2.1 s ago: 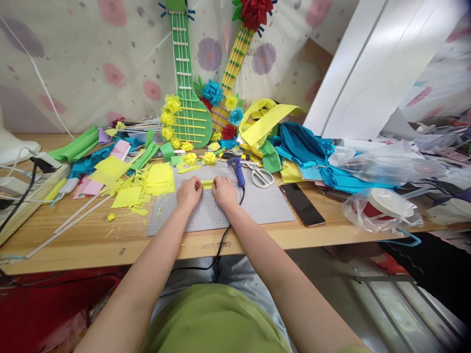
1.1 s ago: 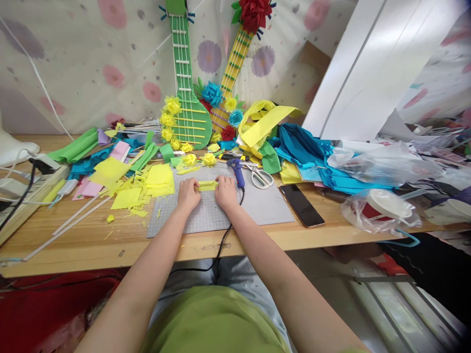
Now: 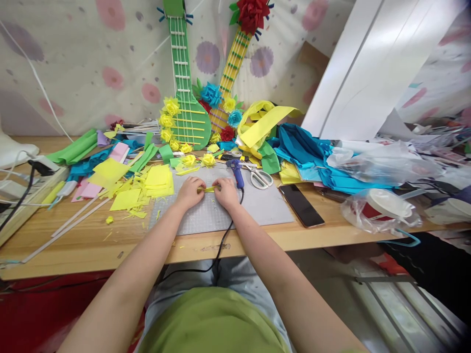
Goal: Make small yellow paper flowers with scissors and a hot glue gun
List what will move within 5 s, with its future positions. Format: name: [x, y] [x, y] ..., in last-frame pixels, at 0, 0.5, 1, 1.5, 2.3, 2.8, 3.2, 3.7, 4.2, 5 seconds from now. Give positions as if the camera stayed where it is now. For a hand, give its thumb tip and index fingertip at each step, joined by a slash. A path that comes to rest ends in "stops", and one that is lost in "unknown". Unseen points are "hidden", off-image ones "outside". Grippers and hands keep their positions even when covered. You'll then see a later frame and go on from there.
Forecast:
left hand: [201, 191]/[206, 190] [205, 191]/[206, 185] [207, 187]/[203, 184] [212, 187]/[210, 187] [214, 188]/[213, 188] [214, 190]/[214, 191] stops
right hand: [217, 189]/[213, 187] [213, 188]/[213, 187] [213, 184]/[216, 176] [214, 182]/[220, 175] [212, 183]/[219, 174] [212, 184]/[219, 175] [210, 183]/[218, 175] [214, 180]/[222, 173] [211, 182]/[219, 174] [216, 178]/[222, 175]

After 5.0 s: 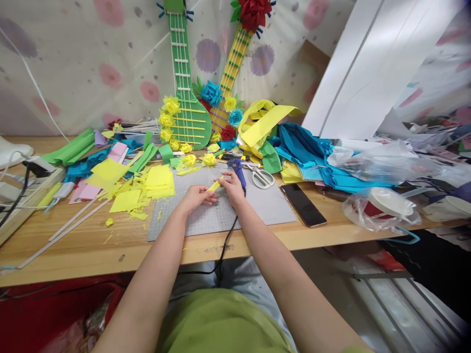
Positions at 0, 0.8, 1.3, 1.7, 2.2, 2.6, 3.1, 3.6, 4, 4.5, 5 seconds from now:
folded yellow paper strip: [213, 187] [212, 190] [214, 192] [213, 187] [212, 186] [203, 180] [192, 173] stops
left hand: [218, 191]/[215, 194] [220, 188]/[218, 192] [222, 185]/[219, 191] [209, 193]/[202, 197] [211, 184]/[203, 186] [202, 188]/[195, 181] [181, 174]/[177, 166] [162, 187]/[163, 173] [163, 183]/[164, 171] [162, 179]/[152, 167] [165, 176]/[153, 171]

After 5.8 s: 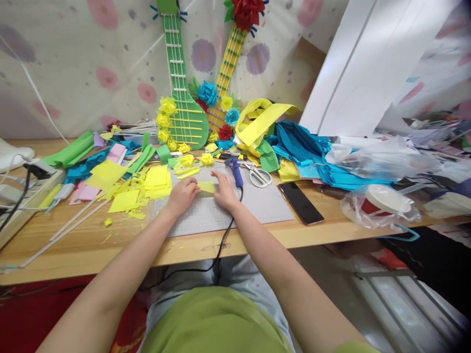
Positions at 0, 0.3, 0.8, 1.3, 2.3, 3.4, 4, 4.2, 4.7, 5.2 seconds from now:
yellow paper square: [206, 186] [202, 188] [199, 189] [198, 190] [200, 189] [199, 190] [200, 190] [201, 189] [203, 185] [204, 177]
left hand: [199, 190]/[198, 192] [198, 191]/[195, 192] [190, 191]/[185, 180] [187, 191]/[182, 180] [192, 190]/[191, 190] [181, 193]/[185, 186] [193, 192]/[189, 188] [195, 193]/[191, 191] [193, 187]/[194, 188] [192, 185]/[191, 177]
right hand: [218, 192]/[211, 172] [212, 192]/[208, 181] [211, 190]/[211, 177] [211, 188]/[215, 173] [212, 187]/[213, 176] [217, 188]/[211, 179] [206, 191]/[207, 181] [206, 192]/[207, 180] [206, 188]/[207, 175] [214, 186]/[205, 183]

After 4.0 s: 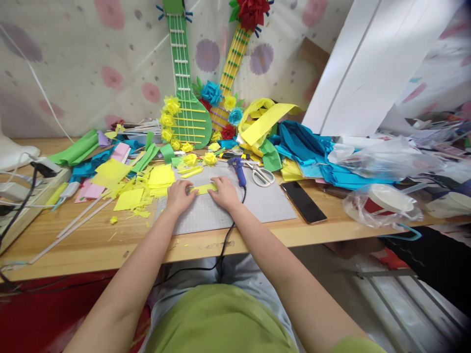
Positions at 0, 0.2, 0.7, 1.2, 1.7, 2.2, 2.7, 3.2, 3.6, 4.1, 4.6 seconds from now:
yellow paper square: [203, 188] [205, 188] [206, 184] [208, 176] [211, 179] stops
left hand: [197, 190]/[193, 187] [198, 192]/[195, 190] [197, 185]/[198, 186] [196, 183]/[195, 176] [202, 190]/[205, 188] [202, 191]/[203, 191] [205, 188]/[202, 190] [205, 189]/[202, 191] [205, 189]/[204, 189] stops
right hand: [209, 190]/[210, 180] [210, 190]/[211, 179] [210, 187]/[210, 174] [218, 185]/[209, 182] [219, 188]/[211, 190] [213, 190]/[211, 190] [211, 187]/[214, 190] [212, 187]/[215, 190] [212, 186]/[216, 189] [215, 187]/[217, 183] [219, 187]/[216, 183]

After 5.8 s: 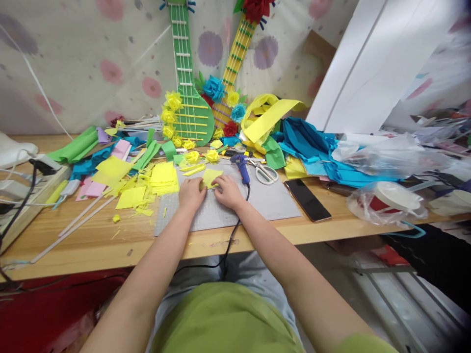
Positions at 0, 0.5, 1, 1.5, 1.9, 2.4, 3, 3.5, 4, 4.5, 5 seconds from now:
left hand: [205, 187]/[204, 180] [206, 197]/[211, 181] [206, 191]/[209, 184] [203, 190]/[207, 184] [201, 189]/[201, 179] [203, 186]/[205, 186] [206, 191]/[207, 189] [206, 191]/[208, 190] [209, 188]/[210, 189] [211, 189]/[210, 189] [199, 192]/[209, 184]
right hand: [217, 189]/[211, 186] [221, 188]/[213, 183] [216, 194]/[210, 189] [221, 190]/[213, 183] [219, 189]/[210, 182] [217, 191]/[212, 192] [216, 187]/[214, 182] [217, 186]/[214, 181] [216, 187]/[215, 180] [219, 186]/[215, 179] [224, 184]/[217, 177]

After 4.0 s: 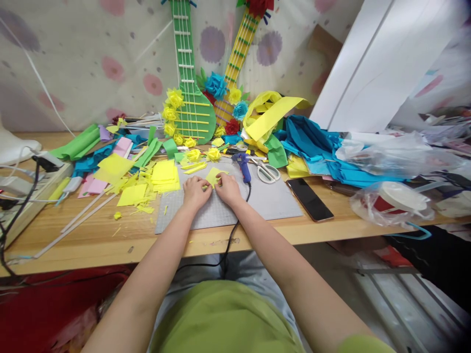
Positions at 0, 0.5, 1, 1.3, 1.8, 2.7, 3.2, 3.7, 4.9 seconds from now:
left hand: [210, 186]/[210, 188] [211, 187]/[210, 187] [200, 191]/[209, 183] [207, 187]/[207, 184] [204, 190]/[209, 181] [208, 186]/[208, 180] [208, 185]/[207, 179] [210, 187]/[208, 187] [200, 186]/[204, 178]

